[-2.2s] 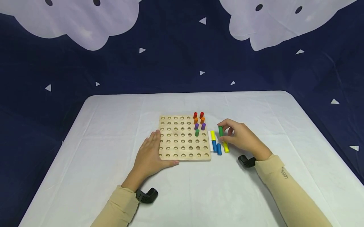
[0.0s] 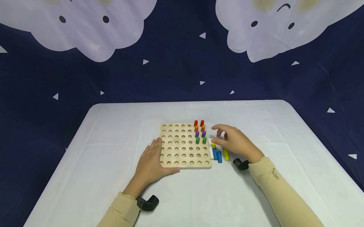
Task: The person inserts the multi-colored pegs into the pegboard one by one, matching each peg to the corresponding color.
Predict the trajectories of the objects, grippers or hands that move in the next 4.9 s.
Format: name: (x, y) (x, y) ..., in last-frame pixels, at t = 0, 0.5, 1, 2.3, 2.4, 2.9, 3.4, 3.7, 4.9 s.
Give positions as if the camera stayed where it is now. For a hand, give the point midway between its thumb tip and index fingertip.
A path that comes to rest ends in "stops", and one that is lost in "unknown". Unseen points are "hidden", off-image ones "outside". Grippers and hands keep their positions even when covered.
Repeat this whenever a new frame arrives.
yellow peg: (213, 145) (213, 145) (213, 142) (201, 144) (200, 145) stops
yellow peg: (226, 154) (226, 154) (226, 154) (226, 154) (226, 154) (226, 154) (226, 154) (226, 154) (223, 148)
right hand: (212, 136) (213, 143) (212, 144) (200, 146) (199, 147) (198, 149) (220, 149) (226, 156) (221, 150)

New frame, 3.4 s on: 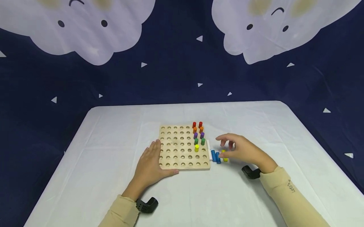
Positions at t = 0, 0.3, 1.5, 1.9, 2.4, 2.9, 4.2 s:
yellow peg: (225, 156) (225, 156) (221, 149) (214, 148) (206, 146) stops
right hand: (218, 149) (225, 157) (220, 151) (212, 150) (205, 149) (205, 148) (213, 146)

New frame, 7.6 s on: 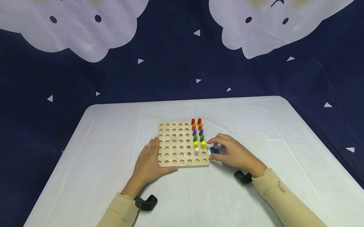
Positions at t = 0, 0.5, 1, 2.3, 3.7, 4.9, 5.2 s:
blue peg: (212, 151) (212, 151) (212, 151) hidden (217, 149) (198, 156) (197, 156)
right hand: (209, 151) (209, 154) (208, 153) (204, 153) (216, 152) (198, 160) (198, 160)

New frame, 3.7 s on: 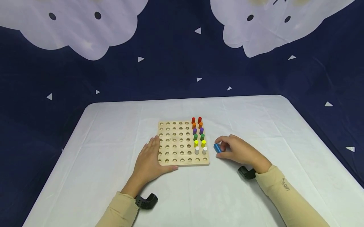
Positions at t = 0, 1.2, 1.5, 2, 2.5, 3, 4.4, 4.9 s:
blue peg: (217, 148) (199, 155) (198, 155) (198, 156) (198, 157) stops
blue peg: (238, 152) (238, 152) (238, 152) (238, 152) (238, 152) (238, 152) (233, 150) (217, 149)
right hand: (217, 151) (199, 159) (198, 159) (198, 158) (199, 160) (201, 162) (231, 153) (216, 152)

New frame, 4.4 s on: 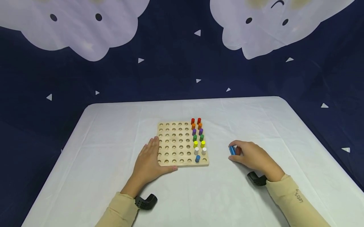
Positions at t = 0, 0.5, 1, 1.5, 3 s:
blue peg: (232, 151) (216, 150) (207, 156) (206, 157) hidden
right hand: (230, 153) (215, 152) (206, 160) (205, 161) unknown

